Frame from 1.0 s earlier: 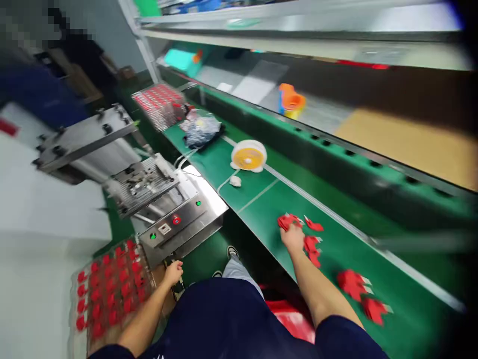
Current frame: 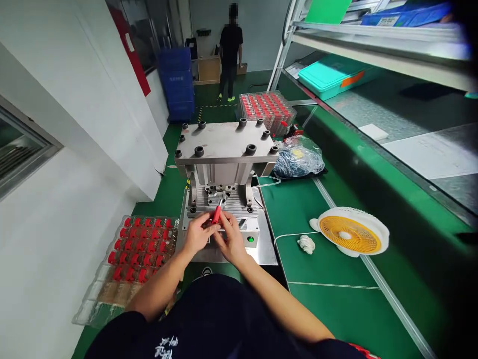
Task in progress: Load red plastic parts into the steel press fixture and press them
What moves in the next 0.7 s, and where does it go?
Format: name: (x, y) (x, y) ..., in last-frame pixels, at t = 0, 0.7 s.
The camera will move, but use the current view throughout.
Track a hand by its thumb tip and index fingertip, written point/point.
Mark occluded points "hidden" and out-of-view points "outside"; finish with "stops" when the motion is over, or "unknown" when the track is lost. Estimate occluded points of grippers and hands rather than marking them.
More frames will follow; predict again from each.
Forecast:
red plastic part with metal tip: (217, 214) (218, 199)
left hand: (219, 224)/(219, 213) (217, 202)/(217, 197)
right hand: (217, 230)/(218, 211) (234, 235)/(240, 226)

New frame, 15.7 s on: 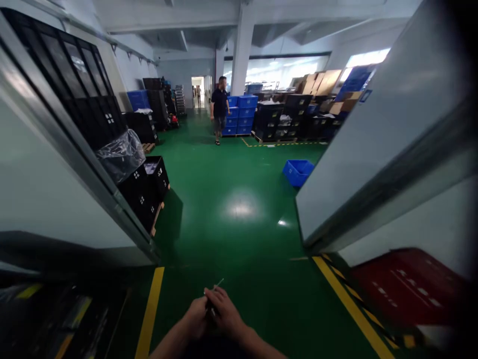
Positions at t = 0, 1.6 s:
small dark hand tool with metal tip: (212, 298) (200, 144)
left hand: (216, 294)/(220, 296) (201, 140)/(201, 142)
right hand: (213, 313)/(204, 291) (200, 143)/(199, 146)

